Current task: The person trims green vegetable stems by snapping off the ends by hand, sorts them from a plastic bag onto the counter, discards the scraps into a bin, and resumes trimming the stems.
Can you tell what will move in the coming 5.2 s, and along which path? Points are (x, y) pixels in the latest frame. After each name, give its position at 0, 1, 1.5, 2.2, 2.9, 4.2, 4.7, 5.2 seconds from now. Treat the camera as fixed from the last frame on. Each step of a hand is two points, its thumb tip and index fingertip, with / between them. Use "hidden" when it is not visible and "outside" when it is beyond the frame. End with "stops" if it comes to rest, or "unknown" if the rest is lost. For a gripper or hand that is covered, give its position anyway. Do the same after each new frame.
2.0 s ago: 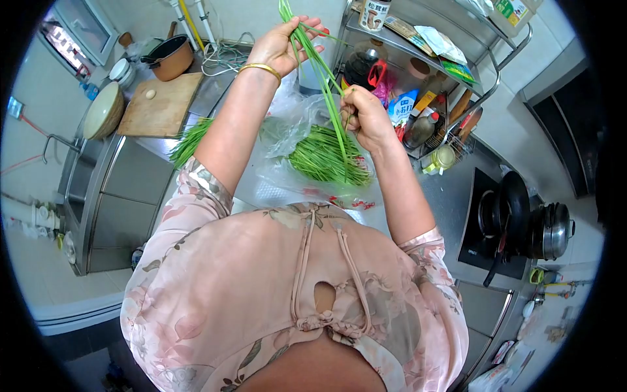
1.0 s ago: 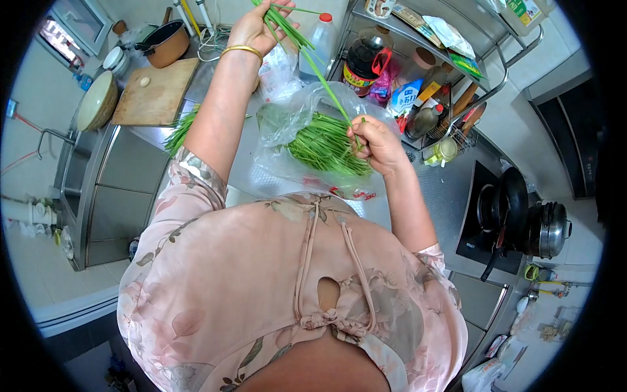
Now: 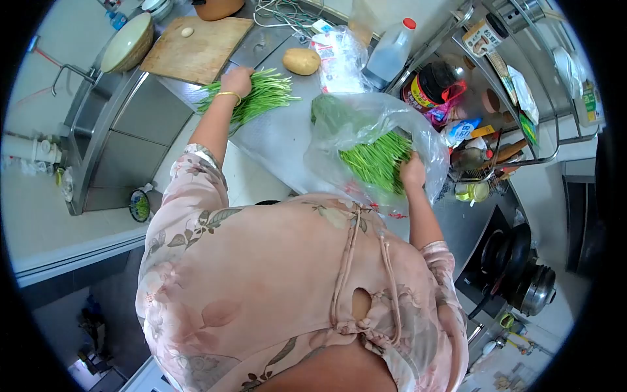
bunch of green chives: hidden (408, 171) (455, 146) (432, 129) (425, 108) (427, 102) (423, 109) (425, 119)
handful of chive trimmings: (434, 183) (424, 180) (492, 197) (508, 111) (458, 126) (455, 130) (460, 128) (470, 120)
left hand: (246, 79)/(253, 73) (407, 180)/(431, 164) (450, 156)/(461, 143) (466, 112)/(462, 124) (455, 59)/(460, 68) (450, 58)/(455, 61) (447, 69)/(450, 77) (447, 75)/(451, 87)
right hand: (405, 162)/(410, 155) (416, 183)/(418, 186) (491, 171)/(485, 187) (501, 95)/(494, 90) (441, 116)/(440, 119) (439, 124)/(438, 122) (448, 122)/(448, 127) (463, 113)/(458, 112)

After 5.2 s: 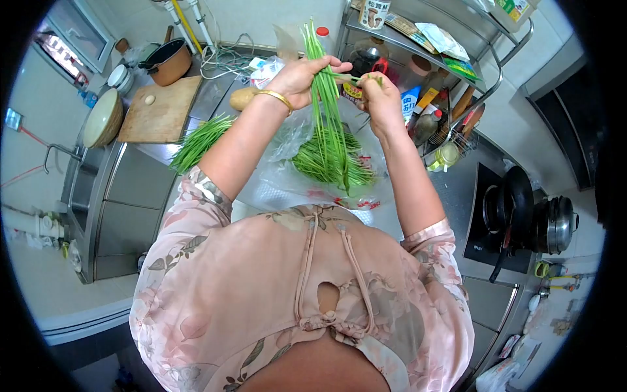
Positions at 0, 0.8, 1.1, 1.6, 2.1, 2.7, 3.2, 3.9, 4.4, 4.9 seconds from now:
bunch of green chives: (327, 100) (329, 100) (336, 103) (327, 85) (325, 77) (326, 76) (312, 59) (311, 67) (316, 72) (310, 75)
handful of chive trimmings: (372, 82) (341, 88) (357, 77) (393, 94) (346, 107) (337, 109) (346, 108) (393, 106) (350, 89) (358, 91)
left hand: (329, 56)/(339, 64) (332, 59)/(341, 66) (336, 64)/(344, 72) (313, 41)/(323, 49) (317, 40)/(327, 49) (317, 38)/(329, 48) (292, 29)/(302, 35) (280, 20)/(290, 26) (295, 20)/(307, 30) (296, 27)/(312, 37)
right hand: (363, 80)/(359, 81) (333, 94)/(339, 86) (348, 82)/(350, 82) (380, 97)/(377, 94) (335, 117)/(340, 97) (326, 114)/(323, 115) (341, 102)/(336, 105) (377, 105)/(381, 111) (335, 90)/(343, 99) (344, 93)/(342, 102)

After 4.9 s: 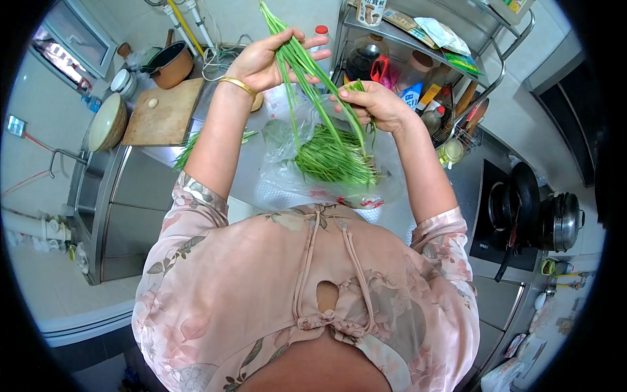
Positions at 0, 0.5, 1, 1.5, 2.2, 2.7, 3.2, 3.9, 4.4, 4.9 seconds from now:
bunch of green chives: (306, 74) (299, 77) (294, 75) (291, 77) (285, 71) (276, 72) (280, 76) (283, 75) (289, 69) (286, 69)
handful of chive trimmings: (356, 89) (376, 91) (367, 88) (349, 108) (399, 95) (449, 126) (342, 94) (349, 89) (376, 92) (362, 89)
left hand: (289, 28)/(306, 36) (285, 31)/(299, 38) (279, 35)/(288, 43) (276, 34)/(286, 42) (262, 32)/(270, 35) (244, 31)/(252, 34) (252, 31)/(260, 34) (256, 30)/(265, 34) (264, 30)/(272, 35) (257, 39)/(264, 40)
right hand: (341, 92)/(339, 100) (358, 96)/(358, 100) (357, 91)/(352, 94) (330, 119)/(328, 109) (400, 70)/(395, 78) (459, 95)/(449, 91) (326, 100)/(328, 107) (340, 86)/(338, 91) (361, 94)/(357, 100) (353, 90)/(350, 93)

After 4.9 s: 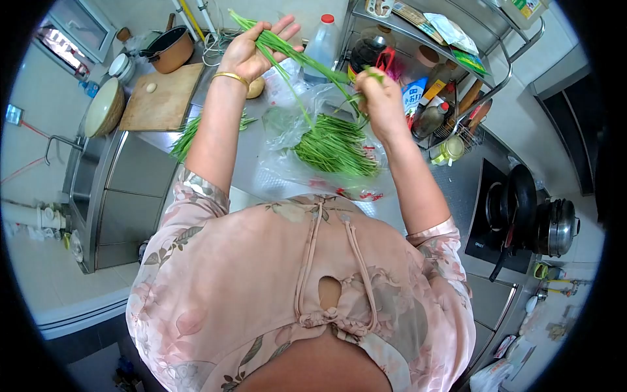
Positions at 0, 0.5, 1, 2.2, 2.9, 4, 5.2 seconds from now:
bunch of green chives: (292, 55) (273, 63) (253, 68) (209, 122) hidden hidden hidden
thin bunch of green chives: hidden hidden hidden hidden (360, 126) (312, 69) (299, 58)
handful of chive trimmings: (370, 79) (375, 92) (328, 89) hidden (401, 122) (356, 99) (346, 99)
left hand: (263, 23)/(270, 24) (234, 33)/(242, 29) (227, 43)/(234, 42) (211, 122)/(210, 107) (363, 134)/(374, 117) (282, 17)/(299, 21) (269, 16)/(280, 18)
right hand: (362, 80)/(357, 83) (361, 92)/(357, 93) (321, 91)/(322, 95) (356, 146)/(359, 140) (384, 127)/(387, 143) (337, 103)/(332, 110) (333, 96)/(318, 102)

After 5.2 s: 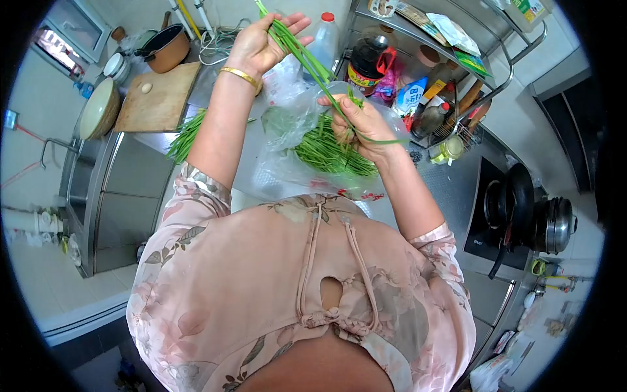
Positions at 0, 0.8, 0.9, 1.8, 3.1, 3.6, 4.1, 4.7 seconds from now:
thin bunch of green chives: (304, 59) (240, 67) (213, 74) hidden hidden hidden hidden hidden
bunch of pale-tipped green chives: hidden hidden hidden hidden (337, 73) (341, 70) (341, 80) (332, 86)
handful of chive trimmings: (353, 103) (402, 121) (408, 133) hidden (415, 109) (378, 55) (364, 47) (373, 55)
left hand: (272, 14)/(284, 17) (234, 37)/(241, 40) (217, 47)/(224, 49) (326, 155)/(328, 150) (329, 15)/(333, 20) (333, 14)/(337, 21) (341, 28)/(343, 32) (341, 39)/(346, 46)
right hand: (340, 99)/(324, 105) (402, 108)/(394, 113) (401, 126)/(395, 131) (351, 205)/(356, 200) (393, 109)/(400, 112) (351, 64)/(359, 63) (341, 55)/(348, 48) (358, 56)/(354, 59)

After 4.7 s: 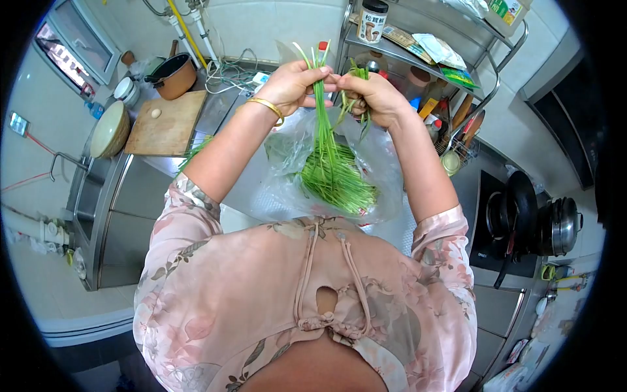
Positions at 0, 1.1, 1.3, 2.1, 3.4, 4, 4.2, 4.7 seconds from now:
bunch of pale-tipped green chives: (322, 112) (313, 101) (319, 100) (316, 95) (315, 96) (312, 83) stops
handful of chive trimmings: (357, 80) (399, 92) (361, 104) (358, 102) (347, 90) (387, 85) (378, 106) (350, 110)
left hand: (328, 69)/(333, 74) (303, 51)/(312, 57) (305, 49)/(312, 53) (307, 51)/(312, 57) (294, 47)/(301, 54) (285, 37)/(297, 44) stops
right hand: (344, 82)/(341, 86) (387, 90)/(377, 79) (348, 109)/(344, 104) (342, 100)/(338, 111) (325, 98)/(332, 100) (369, 78)/(369, 81) (360, 106)/(357, 105) (330, 113)/(335, 115)

